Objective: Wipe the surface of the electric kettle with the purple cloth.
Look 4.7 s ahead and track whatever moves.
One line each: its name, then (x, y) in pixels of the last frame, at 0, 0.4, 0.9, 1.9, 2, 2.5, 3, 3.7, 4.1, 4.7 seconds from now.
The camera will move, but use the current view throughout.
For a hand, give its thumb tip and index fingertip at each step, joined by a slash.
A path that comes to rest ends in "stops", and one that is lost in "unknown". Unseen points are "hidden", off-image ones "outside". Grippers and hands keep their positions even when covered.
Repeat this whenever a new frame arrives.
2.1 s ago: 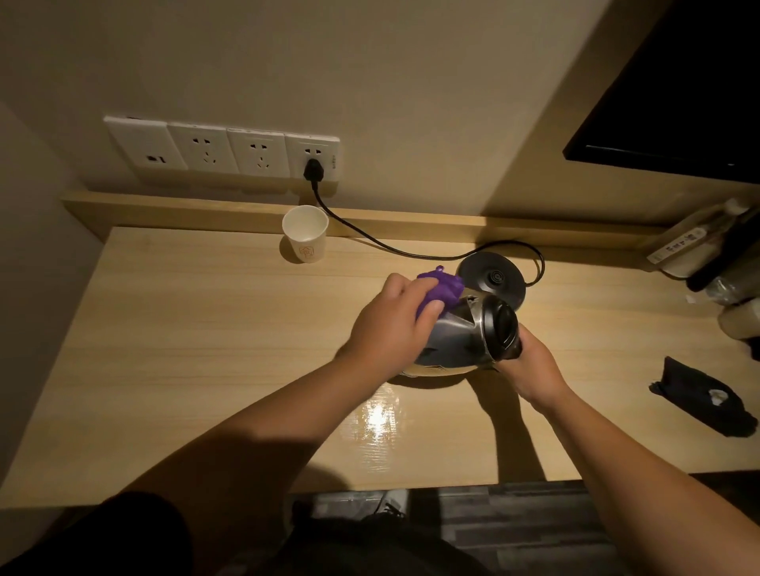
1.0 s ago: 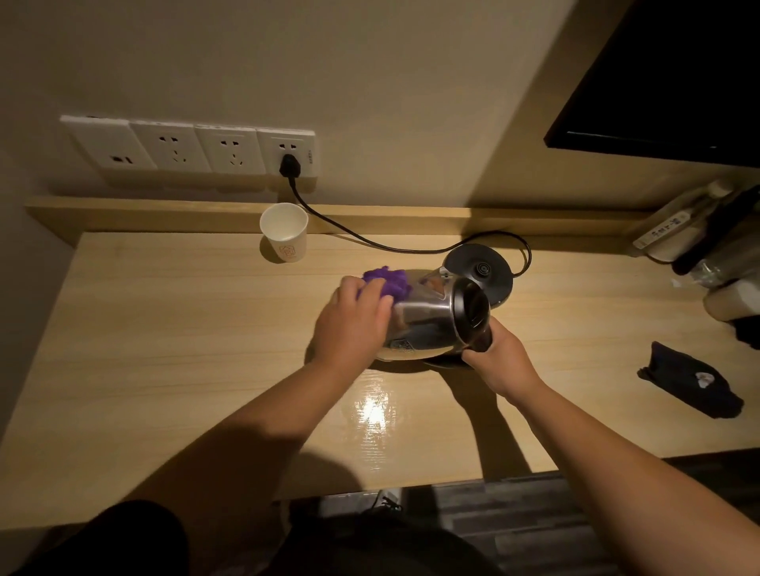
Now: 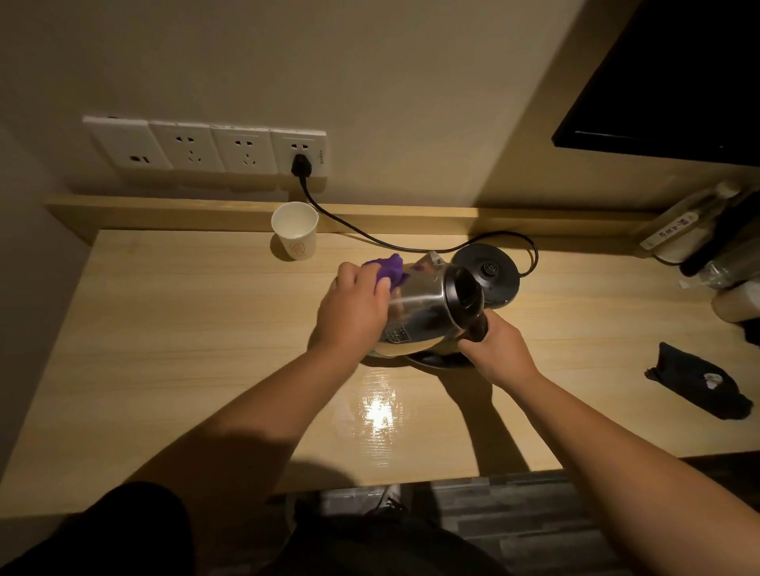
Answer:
stainless steel electric kettle: (418, 309) (418, 302) (406, 299) (405, 294) (406, 291) (405, 289) (403, 294) (420, 292) (417, 293) (426, 291)
purple cloth: (384, 272) (405, 278) (434, 274) (443, 277) (432, 286) (416, 291) (432, 297) (373, 286) (368, 259) (385, 300)
left hand: (380, 278)/(372, 268) (405, 298)/(398, 279) (431, 295)/(423, 273) (437, 300)/(438, 273) (424, 310)/(429, 284) (410, 316)/(415, 288) (416, 326)/(429, 299) (368, 310)/(369, 284) (369, 246)/(372, 250) (381, 326)/(379, 301)
right hand: (456, 344)/(462, 325) (453, 338)/(457, 330) (444, 329)/(448, 329) (443, 318)/(451, 321) (443, 318)/(452, 321) (444, 314)/(455, 312) (438, 327)/(444, 321) (452, 322)/(456, 319) (457, 319)/(461, 315) (461, 321)/(463, 319)

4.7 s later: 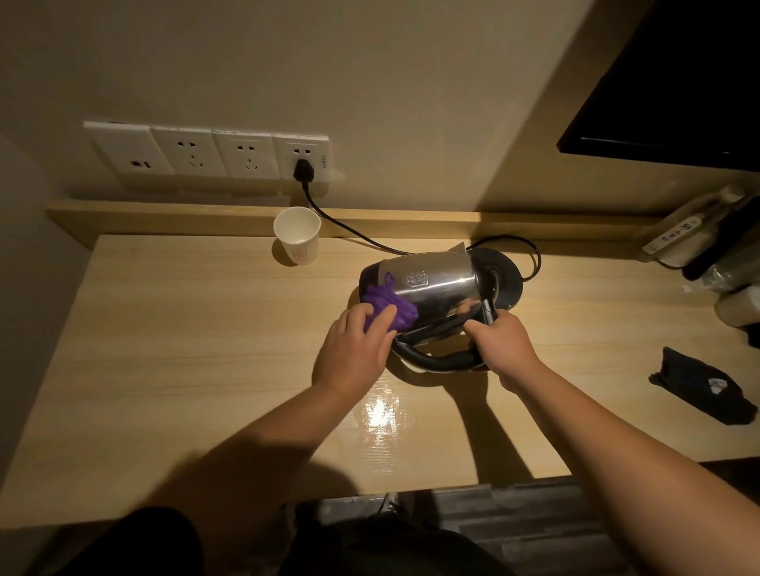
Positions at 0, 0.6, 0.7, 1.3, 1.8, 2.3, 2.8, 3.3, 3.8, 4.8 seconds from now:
stainless steel electric kettle: (430, 297) (430, 312) (430, 310) (434, 300) (437, 294) (419, 303) (400, 295) (386, 292) (376, 303) (369, 336)
purple cloth: (389, 306) (349, 275) (356, 287) (375, 271) (383, 320) (382, 378) (397, 350) (397, 341) (369, 338) (324, 271)
left hand: (385, 333)/(383, 307) (358, 252)/(361, 248) (371, 262)/(374, 264) (367, 272)/(367, 266) (382, 349)/(376, 322) (381, 369)/(381, 365) (396, 363)/(391, 349) (397, 337)/(393, 335) (370, 332)/(366, 320) (331, 257)/(334, 258)
right hand: (465, 327)/(468, 325) (472, 342)/(474, 328) (472, 342)/(473, 326) (472, 330)/(471, 319) (469, 330)/(468, 326) (458, 333)/(460, 329) (442, 323)/(452, 318) (416, 338)/(435, 316) (414, 339)/(425, 310) (426, 336)/(428, 321)

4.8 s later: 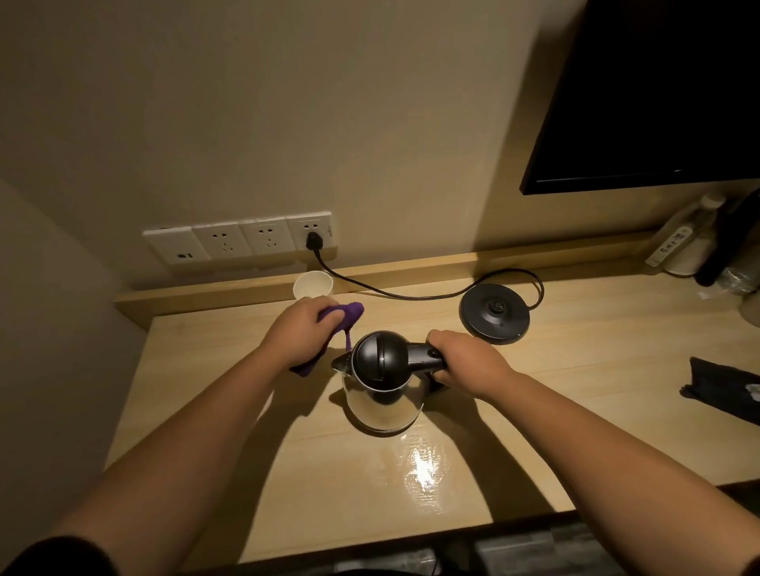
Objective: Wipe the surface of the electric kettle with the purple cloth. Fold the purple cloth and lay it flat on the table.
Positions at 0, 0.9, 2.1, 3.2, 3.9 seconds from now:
stainless steel electric kettle: (385, 378) (469, 348) (462, 351) stops
purple cloth: (336, 323) (350, 452) (234, 525) (308, 456) (309, 470)
left hand: (340, 310)/(343, 311) (358, 453)/(378, 421) (196, 522)/(214, 491) (266, 489)/(283, 462) (283, 542)/(288, 476)
right hand: (434, 371)/(433, 357) (534, 352)/(517, 320) (269, 520)/(248, 486) (328, 475)/(333, 460) (326, 543)/(337, 471)

